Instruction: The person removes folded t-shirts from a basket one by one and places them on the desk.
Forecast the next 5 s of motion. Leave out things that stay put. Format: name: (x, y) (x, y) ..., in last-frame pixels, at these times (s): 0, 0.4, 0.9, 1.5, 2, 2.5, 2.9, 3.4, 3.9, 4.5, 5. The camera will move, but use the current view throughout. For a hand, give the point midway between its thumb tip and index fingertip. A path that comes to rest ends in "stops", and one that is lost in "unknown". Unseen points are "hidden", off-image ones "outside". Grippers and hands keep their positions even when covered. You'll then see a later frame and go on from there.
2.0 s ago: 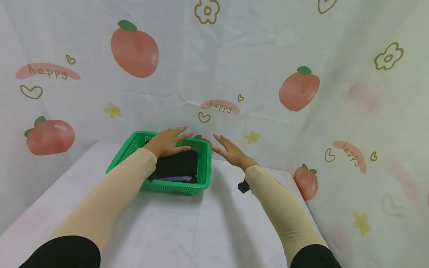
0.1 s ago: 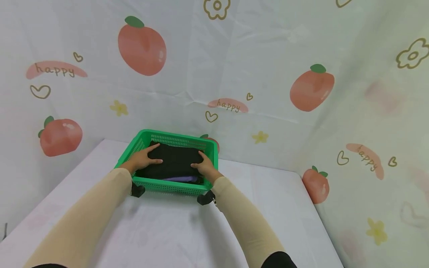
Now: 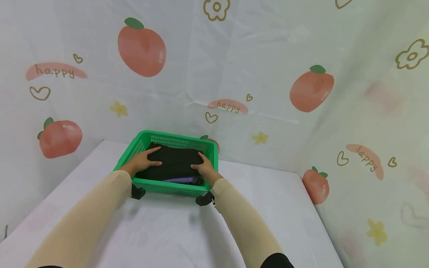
folded black t-shirt: (174, 162) (174, 161) (173, 161) (183, 155) (202, 156) (211, 157) (221, 157) (230, 159) (234, 160) (249, 163) (256, 171)
left hand: (157, 156) (157, 156) (155, 153) (165, 147) (184, 149) (195, 150) (203, 150) (212, 151) (217, 151) (232, 154) (238, 165)
right hand: (192, 159) (191, 159) (191, 158) (203, 153) (221, 157) (232, 158) (240, 159) (249, 161) (253, 161) (267, 165) (272, 173)

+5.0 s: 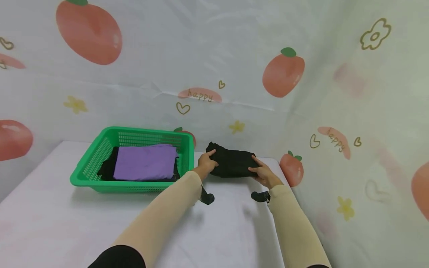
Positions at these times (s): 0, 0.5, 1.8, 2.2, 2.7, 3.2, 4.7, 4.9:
folded black t-shirt: (233, 162) (230, 168) stops
left hand: (214, 157) (210, 164) (152, 141) (128, 146) (121, 145) (129, 151) (127, 155) (127, 154)
right hand: (249, 162) (246, 169) (178, 150) (168, 150) (165, 157) (158, 160) stops

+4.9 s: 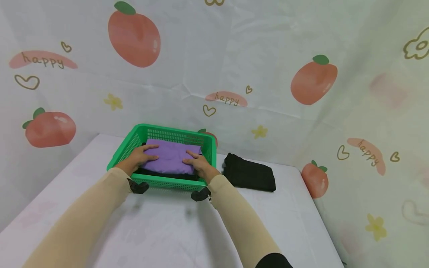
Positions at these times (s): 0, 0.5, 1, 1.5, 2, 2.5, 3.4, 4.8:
folded purple t-shirt: (171, 157) (171, 154) (175, 155) (180, 164) (191, 172) (198, 177) (213, 182) (238, 193)
left hand: (154, 151) (153, 148) (156, 149) (161, 157) (171, 164) (178, 169) (193, 177) (220, 189)
right hand: (181, 155) (183, 153) (190, 152) (196, 163) (206, 171) (214, 176) (228, 184) (253, 194)

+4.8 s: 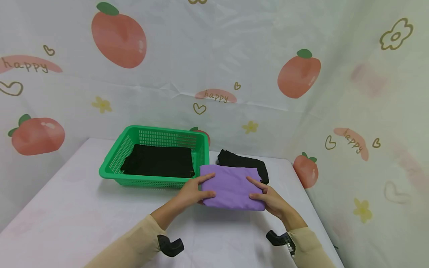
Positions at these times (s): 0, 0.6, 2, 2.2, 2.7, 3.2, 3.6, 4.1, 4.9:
folded purple t-shirt: (231, 188) (247, 192) (273, 203) (275, 203) stops
left hand: (213, 185) (232, 195) (255, 204) (256, 204) (259, 204) (259, 203) (257, 205) (250, 193) (169, 143)
right hand: (246, 188) (262, 193) (288, 203) (289, 203) (290, 203) (290, 205) (292, 205) (285, 181) (201, 155)

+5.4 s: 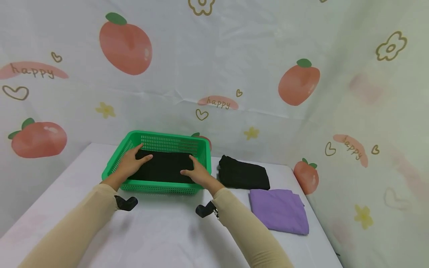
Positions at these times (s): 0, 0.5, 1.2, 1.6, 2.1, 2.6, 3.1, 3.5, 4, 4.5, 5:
larger folded black t-shirt: (163, 167) (163, 167) (164, 166) (164, 167) (164, 166) (164, 165) (164, 160) (168, 158) (175, 159) (185, 162) (195, 167)
left hand: (144, 150) (142, 156) (143, 163) stops
right hand: (182, 163) (180, 166) (180, 169) (179, 169) (181, 167) (182, 164) (184, 157) (189, 154) (197, 154) (207, 158) (217, 165)

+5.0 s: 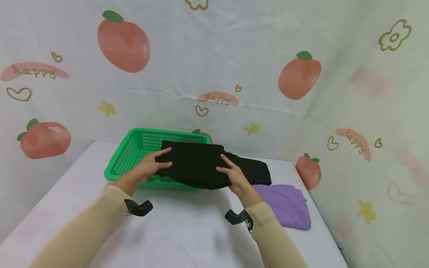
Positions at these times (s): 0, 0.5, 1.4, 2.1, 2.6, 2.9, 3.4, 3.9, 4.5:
larger folded black t-shirt: (194, 164) (201, 169) (211, 173) (228, 180) (239, 188) (244, 192) (238, 200) (234, 202) hidden
left hand: (168, 156) (176, 160) (187, 165) (203, 173) (219, 184) (224, 189) (215, 195) (207, 199) unknown
right hand: (217, 161) (225, 166) (235, 173) (253, 179) (263, 189) (266, 193) (259, 203) (256, 206) unknown

